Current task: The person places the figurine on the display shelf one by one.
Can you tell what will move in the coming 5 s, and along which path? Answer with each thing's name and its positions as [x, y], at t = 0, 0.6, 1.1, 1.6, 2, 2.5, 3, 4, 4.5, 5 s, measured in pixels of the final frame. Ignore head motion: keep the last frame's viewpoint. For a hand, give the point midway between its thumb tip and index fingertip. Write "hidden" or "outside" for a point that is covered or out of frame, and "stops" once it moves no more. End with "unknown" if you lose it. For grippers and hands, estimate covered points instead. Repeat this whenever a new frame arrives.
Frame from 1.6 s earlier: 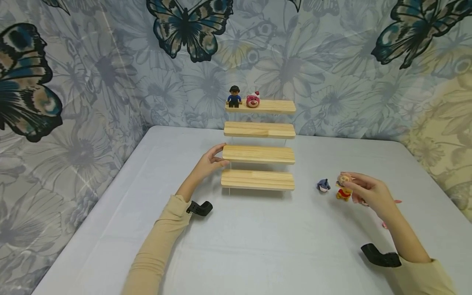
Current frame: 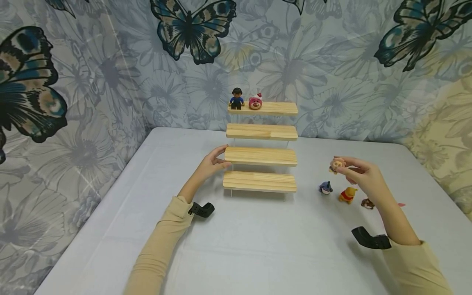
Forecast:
beige round-headed figurine: [337, 166] [329, 152] [319, 146] [307, 137] [301, 127] [295, 112] [290, 104] [281, 98] [274, 101] [273, 102]
right hand: [343, 162] [336, 149] [325, 143] [314, 134] [307, 124] [301, 110] [296, 101] [288, 94] [283, 99] [281, 99]

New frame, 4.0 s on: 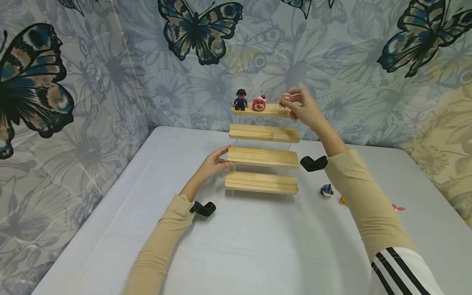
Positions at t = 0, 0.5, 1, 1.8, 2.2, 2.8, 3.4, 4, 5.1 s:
beige round-headed figurine: [285, 100] [279, 103] stops
right hand: [292, 96] [287, 101] [285, 102] [285, 102] [288, 100] [307, 100] [325, 105] [342, 113] [357, 137]

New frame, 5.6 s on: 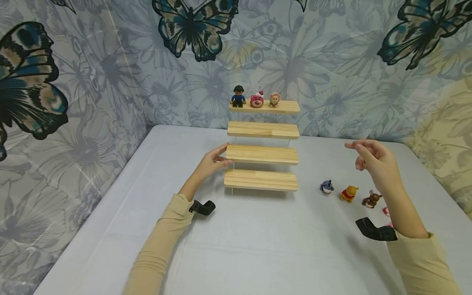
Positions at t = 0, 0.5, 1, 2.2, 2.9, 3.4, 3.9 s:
right hand: [361, 146] [367, 157] [372, 171] [389, 209] [394, 214] [394, 220] [396, 223]

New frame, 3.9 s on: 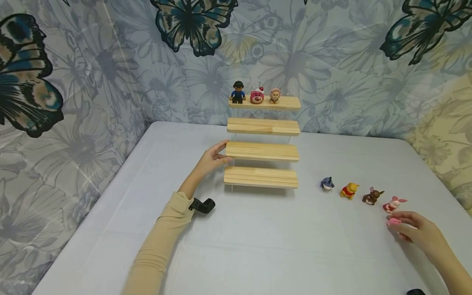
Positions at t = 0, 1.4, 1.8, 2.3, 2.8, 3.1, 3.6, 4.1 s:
tiny bright pink figurine: [394, 222] [389, 213] [386, 205] [381, 196] [377, 181] [365, 172] [352, 155] [339, 148]
right hand: [396, 221] [395, 211] [390, 206] [386, 196] [380, 181] [369, 171] [356, 155] [344, 147]

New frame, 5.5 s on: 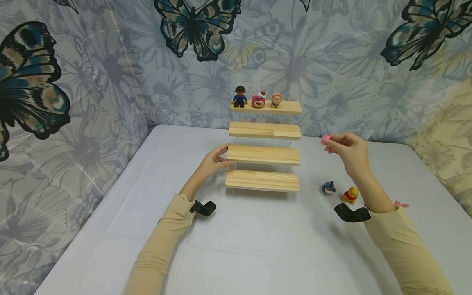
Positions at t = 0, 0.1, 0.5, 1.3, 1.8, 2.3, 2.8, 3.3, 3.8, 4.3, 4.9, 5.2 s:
tiny bright pink figurine: [325, 140] [324, 137] [312, 130] [298, 111] [297, 107] [296, 103] [293, 102] stops
right hand: [332, 140] [330, 139] [319, 130] [305, 109] [303, 104] [303, 99] [299, 98] [298, 99] [298, 100] [309, 96] [318, 106] [322, 111]

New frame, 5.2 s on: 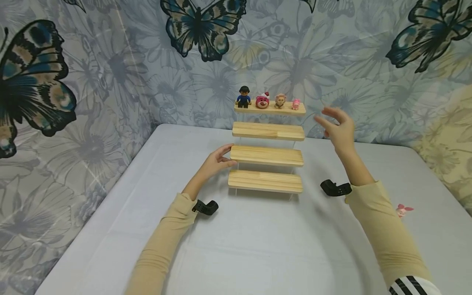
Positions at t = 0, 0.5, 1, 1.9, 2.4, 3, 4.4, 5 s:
right hand: [326, 112] [335, 124] [336, 128] [340, 153] [339, 166] [339, 180] [338, 187] [337, 188]

